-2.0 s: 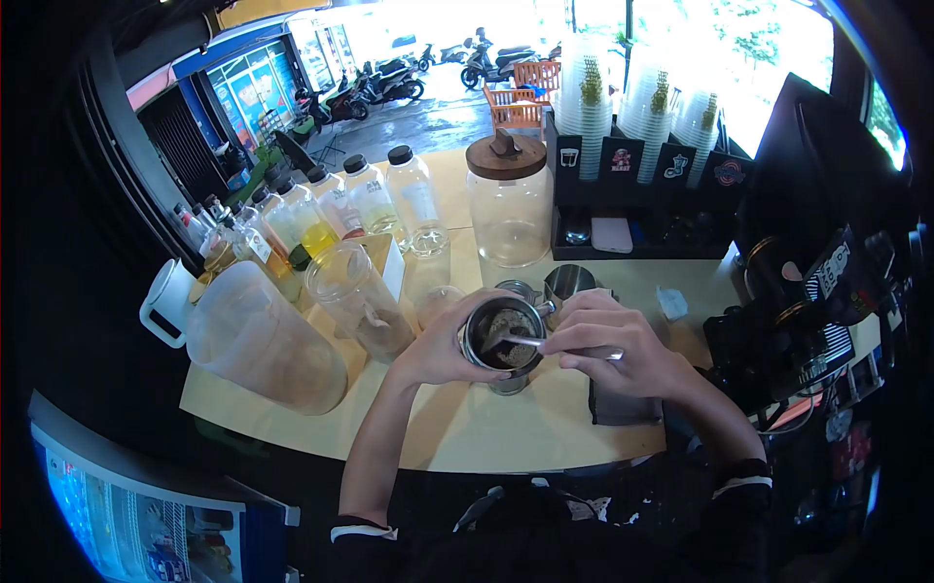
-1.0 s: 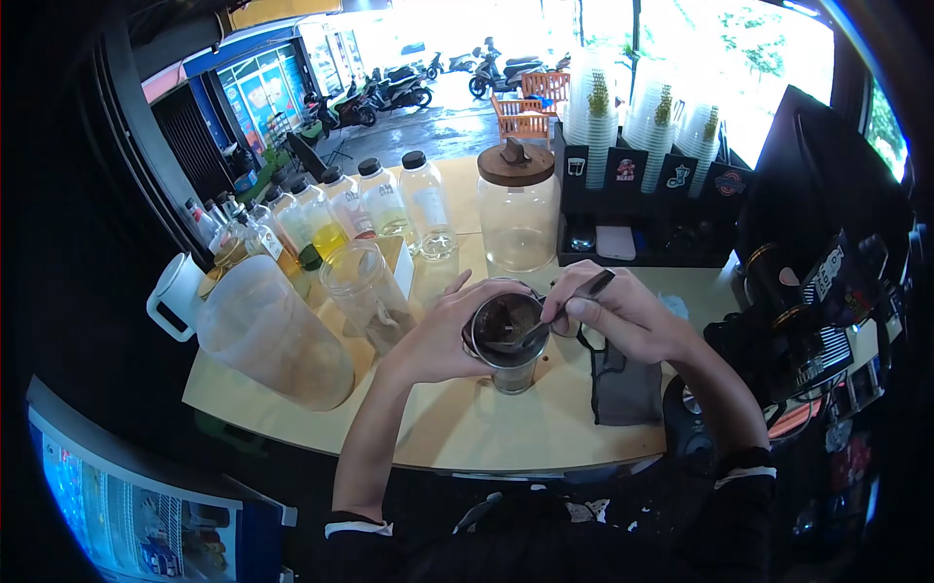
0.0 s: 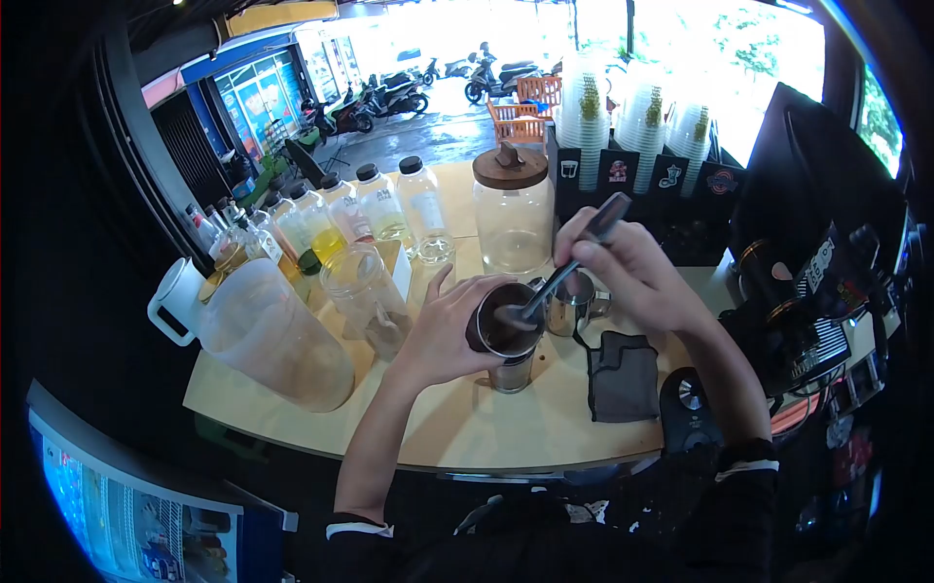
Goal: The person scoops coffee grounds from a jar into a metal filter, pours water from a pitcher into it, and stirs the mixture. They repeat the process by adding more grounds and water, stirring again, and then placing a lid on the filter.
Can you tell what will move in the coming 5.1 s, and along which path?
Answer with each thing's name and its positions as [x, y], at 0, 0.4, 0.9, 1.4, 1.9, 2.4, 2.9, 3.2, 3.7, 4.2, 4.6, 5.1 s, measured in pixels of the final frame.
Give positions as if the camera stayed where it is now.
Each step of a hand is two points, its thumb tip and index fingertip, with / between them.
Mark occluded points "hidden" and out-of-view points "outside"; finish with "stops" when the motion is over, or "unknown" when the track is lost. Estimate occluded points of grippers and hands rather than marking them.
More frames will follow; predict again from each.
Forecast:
metal spoon: [563, 267] [567, 309] [578, 332] [581, 335] [579, 343] [653, 306] [562, 383] [552, 392] stops
small steel pitcher: [571, 302] [571, 302] [571, 302] [571, 302] [571, 302] [571, 302] [571, 302] [571, 302] [568, 305] [572, 292] [569, 256] [549, 259]
left hand: [507, 356]/[510, 277] [508, 351]/[507, 272] [516, 350]/[509, 273] [517, 353]/[509, 276] [522, 355]/[512, 278] [515, 341]/[485, 271] [514, 336]/[487, 278] [514, 340]/[488, 280] [507, 351]/[478, 283] [515, 352]/[486, 280] [531, 345]/[508, 280] [540, 346]/[515, 279]
right hand: [573, 247]/[563, 257] [560, 322]/[567, 311] [561, 343]/[571, 325] [560, 342]/[572, 326] [557, 356]/[568, 337] [662, 301]/[647, 292] [567, 400]/[555, 380] [567, 405]/[551, 391] [599, 295]/[599, 294] [607, 262]/[606, 270] [604, 216]/[613, 226] [566, 217]/[579, 220]

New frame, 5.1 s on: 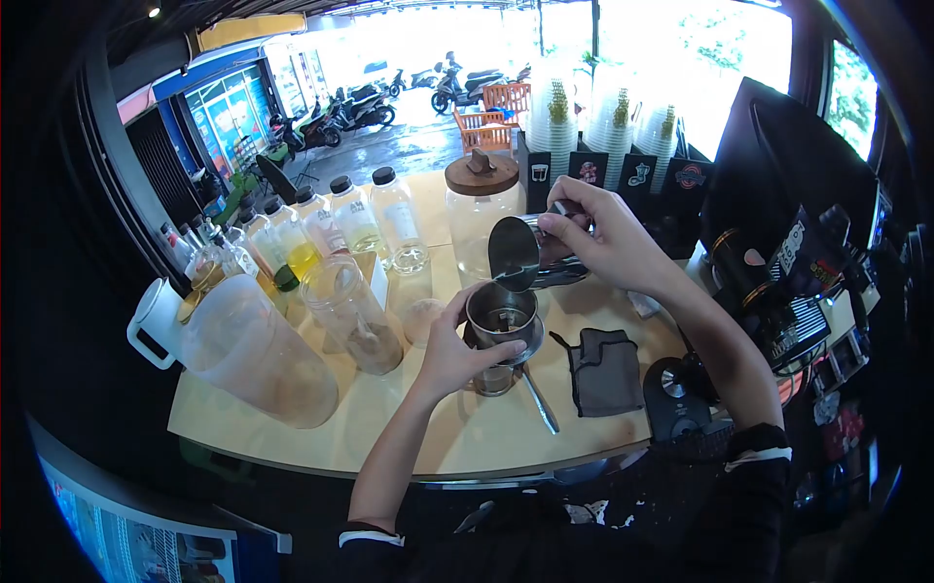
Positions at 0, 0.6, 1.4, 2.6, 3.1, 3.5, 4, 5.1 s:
small steel pitcher: [536, 252] [530, 261] [545, 259] [564, 264] [545, 268] [557, 265] [543, 269] [522, 272]
left hand: [523, 345]/[493, 281] [526, 349]/[494, 283] [527, 350]/[498, 286] [518, 346]/[491, 283] [525, 351]/[495, 288] [510, 348]/[483, 287] [505, 340]/[467, 283] [515, 342]/[467, 286]
right hand: [542, 217]/[554, 220] [520, 226]/[546, 223] [532, 226]/[557, 220] [552, 233]/[572, 228] [532, 235]/[554, 227] [543, 233]/[566, 227] [532, 240]/[548, 231] [511, 243]/[529, 231]

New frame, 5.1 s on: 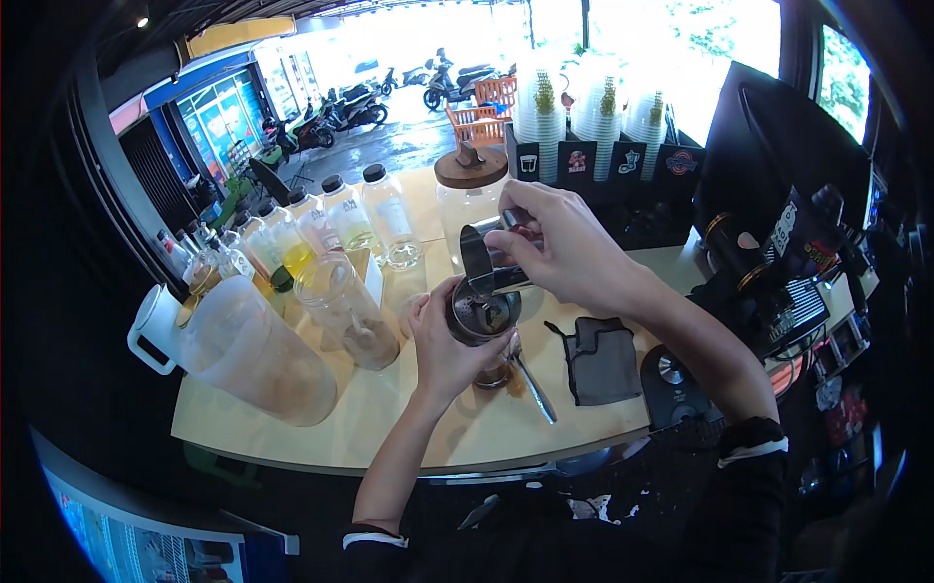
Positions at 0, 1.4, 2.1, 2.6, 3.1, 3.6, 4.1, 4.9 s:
metal spoon: [533, 383] [533, 383] [533, 383] [533, 383] [533, 383] [533, 383] [538, 365] [537, 365]
small steel pitcher: [501, 257] [524, 256] [557, 266] [558, 285] [547, 286] [540, 289] stops
left hand: [507, 332]/[457, 277] [494, 329]/[456, 270] [489, 329]/[453, 273] [491, 334]/[459, 278] [487, 341]/[462, 278] [489, 347]/[466, 284] [488, 346]/[473, 282] [487, 338]/[470, 277]
right hand: [495, 231]/[513, 219] [525, 237]/[547, 223] [567, 233]/[579, 240] [576, 262]/[579, 270] [572, 276]/[573, 283] [533, 378]/[535, 355] [550, 378]/[541, 369] [545, 375]/[548, 356]

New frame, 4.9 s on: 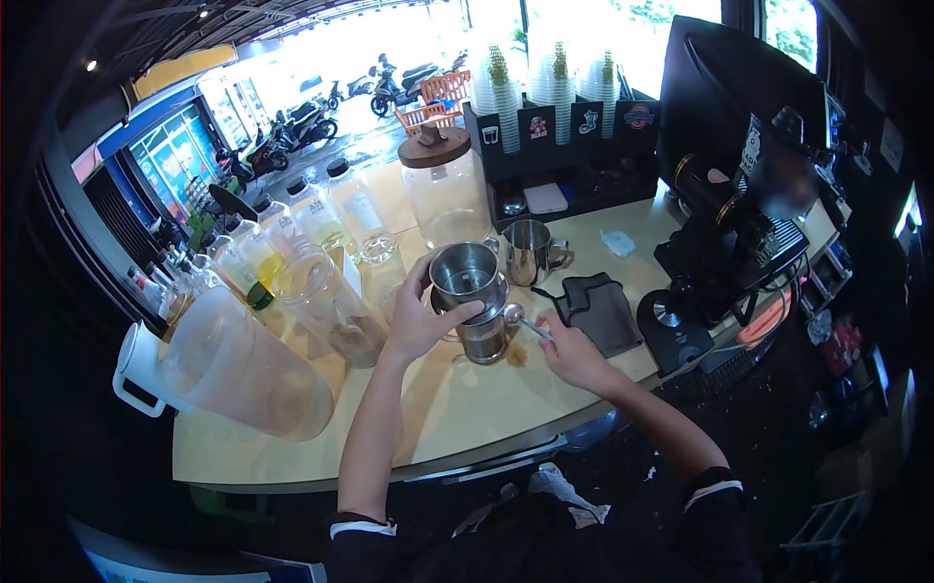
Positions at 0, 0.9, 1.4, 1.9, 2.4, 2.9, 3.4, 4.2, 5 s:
clear jar of coffee grounds: [331, 306] [331, 306] [331, 306] [340, 311] [372, 344] [374, 345] [374, 337] [364, 311] [337, 307]
white plastic spoon: hidden hidden hidden hidden hidden hidden hidden [365, 289] [474, 234]
left hand: [480, 304]/[452, 246] [488, 324]/[453, 269] [360, 322]/[289, 330] [381, 330]/[321, 321] [387, 333]/[318, 330] [392, 333]/[322, 331] [393, 334]/[321, 327] [385, 339]/[318, 323] [384, 334]/[323, 328]
right hand: [543, 338]/[542, 319] [538, 337]/[533, 324] [485, 226]/[485, 211] [318, 288]/[320, 291] [394, 357]/[383, 346] [397, 362]/[383, 350] [387, 367]/[381, 351] [405, 258]/[387, 266] [515, 219]/[500, 221]

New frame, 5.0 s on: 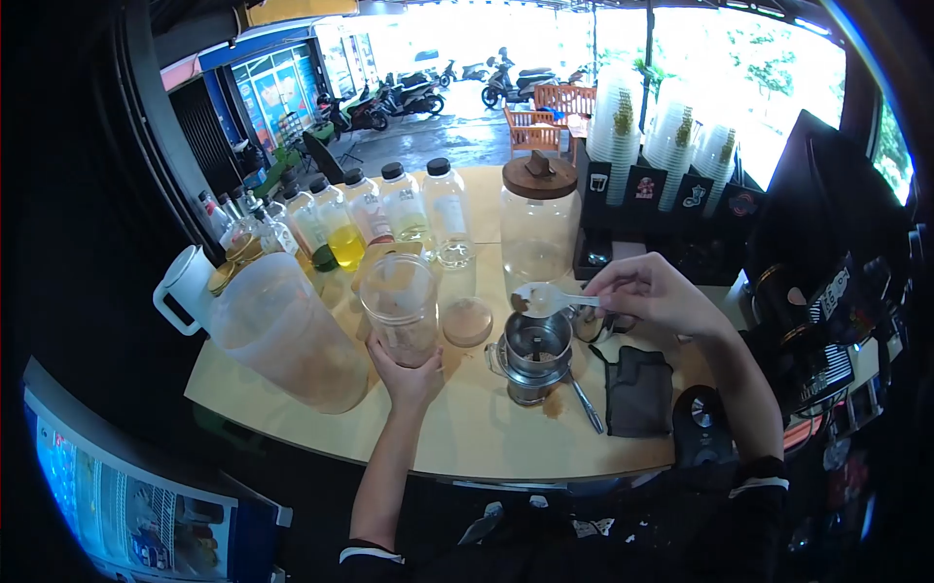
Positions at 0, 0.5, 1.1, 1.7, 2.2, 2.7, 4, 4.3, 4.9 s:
white plastic spoon: [558, 299] [583, 318] [575, 319] [572, 325] [588, 323] [555, 295] [413, 329] stops
left hand: [438, 346]/[381, 321] [442, 346]/[387, 319] [442, 345]/[388, 319] [442, 346]/[387, 320] [441, 346]/[386, 321] [443, 352]/[388, 322] [419, 342]/[350, 320] [476, 354]/[440, 312] [531, 378]/[515, 319]
right hand: [601, 299]/[586, 293] [622, 324]/[609, 316] [609, 327]/[598, 314] [603, 331]/[593, 320] [624, 332]/[611, 321] [598, 308]/[586, 297] [606, 275]/[606, 261] [624, 296]/[630, 292] [633, 306]/[627, 314]

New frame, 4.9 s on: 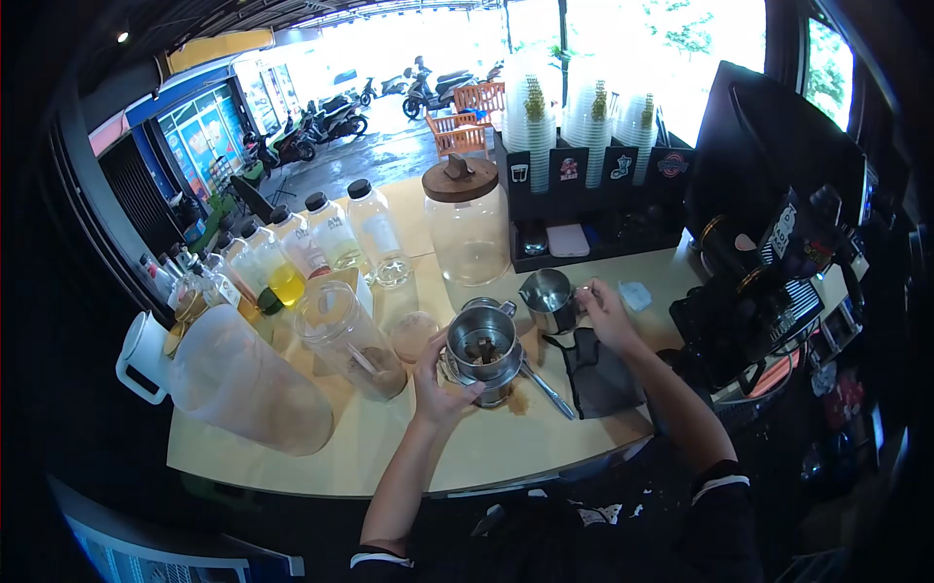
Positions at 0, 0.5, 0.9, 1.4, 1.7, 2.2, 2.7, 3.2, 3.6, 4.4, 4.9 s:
small steel pitcher: [550, 302] [505, 264] [443, 271] [453, 268] [453, 268] [446, 273] [441, 276] [432, 267] [428, 273] [436, 273] [443, 277]
right hand: [577, 287]/[573, 297] [561, 241]/[575, 248] [521, 261]/[544, 256] [512, 277]/[535, 260] [510, 276]/[532, 260] [507, 280]/[527, 263] [506, 282]/[527, 264] [510, 270]/[533, 250] [489, 271]/[513, 258] [501, 266]/[519, 247] [500, 269]/[519, 252]

